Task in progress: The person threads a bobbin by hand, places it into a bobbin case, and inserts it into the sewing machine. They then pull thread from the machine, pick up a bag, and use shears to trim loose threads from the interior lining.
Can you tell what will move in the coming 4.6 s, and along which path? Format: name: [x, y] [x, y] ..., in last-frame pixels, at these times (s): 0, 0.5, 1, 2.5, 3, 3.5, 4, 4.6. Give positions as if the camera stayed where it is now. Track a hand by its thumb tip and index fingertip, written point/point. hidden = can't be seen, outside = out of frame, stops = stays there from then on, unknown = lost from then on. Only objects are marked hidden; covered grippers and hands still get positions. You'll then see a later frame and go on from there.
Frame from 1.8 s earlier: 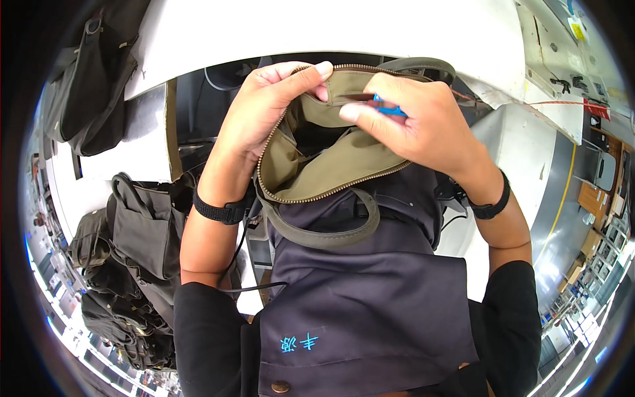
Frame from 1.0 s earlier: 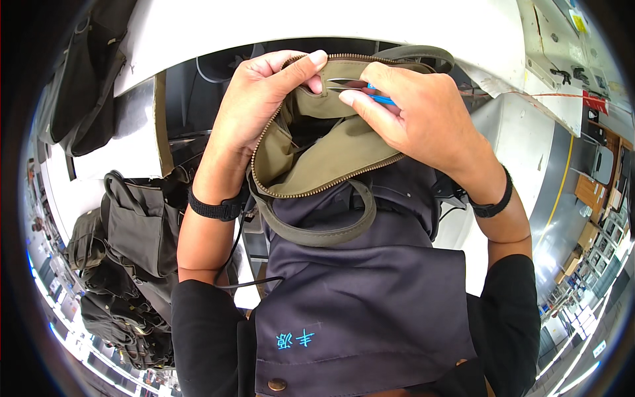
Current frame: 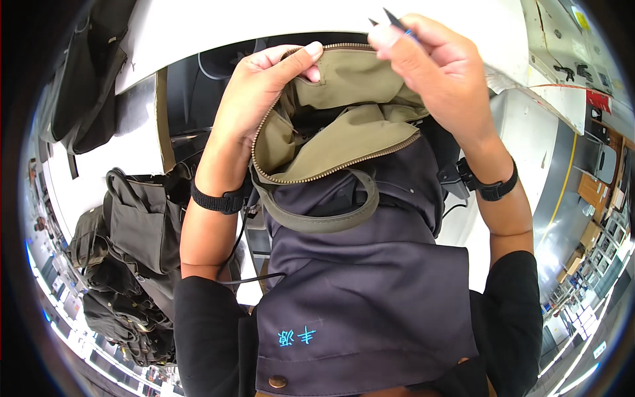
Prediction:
blue-handled thread snips: [401, 31] [371, 48] [384, 62] [352, 92] [341, 80] [351, 89] [352, 101] [348, 100]
left hand: [320, 51]/[319, 74] [283, 98]/[286, 87] [273, 101]/[295, 81] [283, 94]/[302, 76] [294, 96]/[308, 74] [294, 95]/[309, 75] [290, 97]/[304, 87] [283, 91]/[299, 87]
right hand: [381, 41]/[390, 57] [344, 56]/[354, 52] [363, 74]/[378, 60] [339, 101]/[356, 95] [334, 95]/[354, 90] [332, 95]/[348, 93] [335, 111]/[357, 105] [340, 109]/[349, 97]

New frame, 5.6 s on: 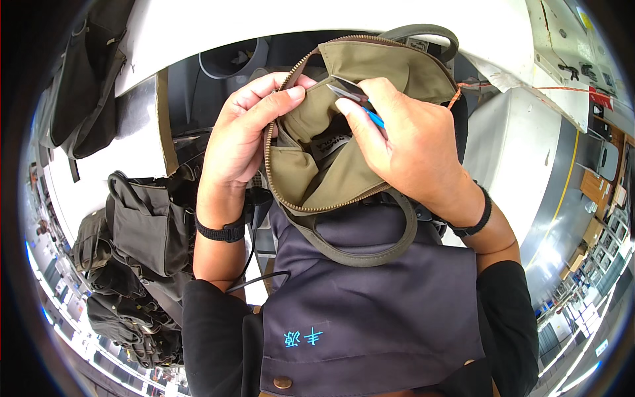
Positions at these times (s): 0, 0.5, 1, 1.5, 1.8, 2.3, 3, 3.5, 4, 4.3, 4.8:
blue-handled thread snips: [362, 101] [360, 101] [353, 98] [352, 102] [349, 109] [350, 108] [350, 104] [344, 98] [341, 97] [349, 105] [348, 102]
left hand: [292, 91]/[310, 84] [297, 95]/[312, 81] [303, 93]/[318, 85] [290, 103]/[301, 98] [292, 101]/[303, 97] [293, 101]/[303, 94] [296, 100]/[310, 92] [297, 94]/[313, 89] [279, 114]/[284, 93] [287, 105]/[300, 86] [289, 101]/[301, 85]
right hand: [352, 111]/[362, 99] [352, 111]/[362, 99] [347, 106]/[358, 97] [341, 110]/[356, 104] [342, 120]/[355, 106] [342, 118]/[360, 113] [346, 117]/[360, 107] [337, 111]/[360, 115] [329, 103]/[343, 93] [335, 113]/[361, 108] [335, 111]/[357, 104]

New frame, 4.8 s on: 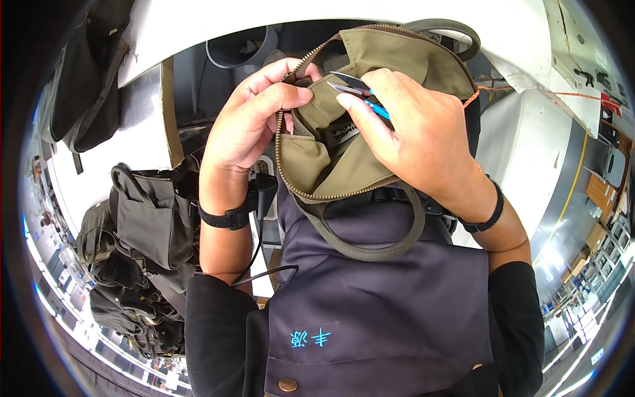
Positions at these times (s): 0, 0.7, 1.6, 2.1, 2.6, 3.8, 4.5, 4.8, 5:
blue-handled thread snips: [365, 95] [361, 92] [346, 87] [334, 93] [334, 91] [363, 82] [366, 88] stops
left hand: [302, 92]/[315, 76] [303, 87]/[315, 75] [304, 112]/[292, 82] [282, 144]/[270, 118] [305, 137]/[272, 103] [274, 121]/[313, 81] [278, 112]/[320, 75] [277, 113]/[320, 75] unknown
right hand: [352, 105]/[375, 98] [350, 101]/[370, 91] [341, 95]/[356, 94] [326, 102]/[347, 98] [328, 101]/[349, 99] [349, 85]/[362, 77] [353, 94]/[365, 85] [348, 97]/[363, 86] [348, 98]/[363, 88]

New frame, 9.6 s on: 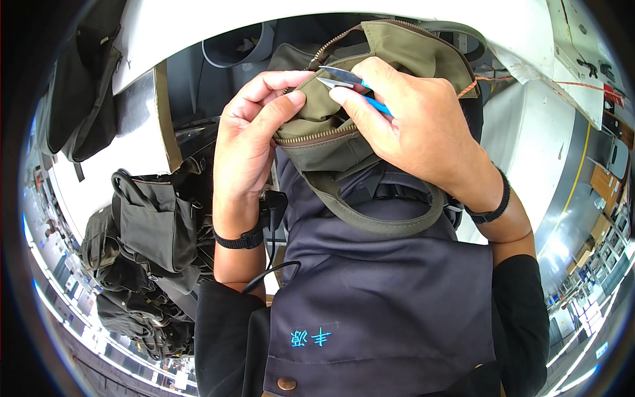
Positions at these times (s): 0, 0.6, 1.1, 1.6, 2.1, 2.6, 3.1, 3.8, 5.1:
olive green zippered bag: [367, 124] [369, 125] [369, 125] [368, 124] [370, 119] [369, 121] [368, 120] [372, 119] [375, 114]
left hand: [296, 93]/[307, 75] [300, 95]/[311, 76] [301, 97]/[303, 80] [299, 97]/[304, 81] [303, 89]/[309, 76] [295, 111]/[300, 94] [298, 105]/[306, 91] [298, 106]/[308, 91] [298, 108]/[310, 98]
right hand: [345, 98]/[365, 92] [347, 105]/[363, 96] [347, 99]/[362, 93] [347, 96]/[359, 89] [346, 92]/[356, 88] [344, 105]/[353, 88] [349, 109]/[358, 91] [343, 103]/[361, 96] [346, 105]/[368, 96]

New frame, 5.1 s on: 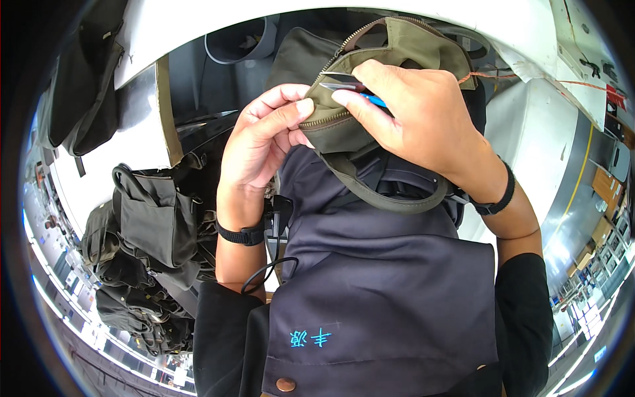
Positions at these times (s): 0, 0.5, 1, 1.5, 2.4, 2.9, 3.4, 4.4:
blue-handled thread snips: [361, 89] [357, 87] [353, 87] [360, 91] [356, 98] [354, 97] stops
right hand: [348, 100]/[370, 91] [346, 96]/[366, 88] [343, 97]/[365, 94] [347, 98]/[375, 98] [349, 105]/[370, 101] [352, 110]/[367, 99] [361, 108]/[378, 105] [349, 109]/[373, 107]

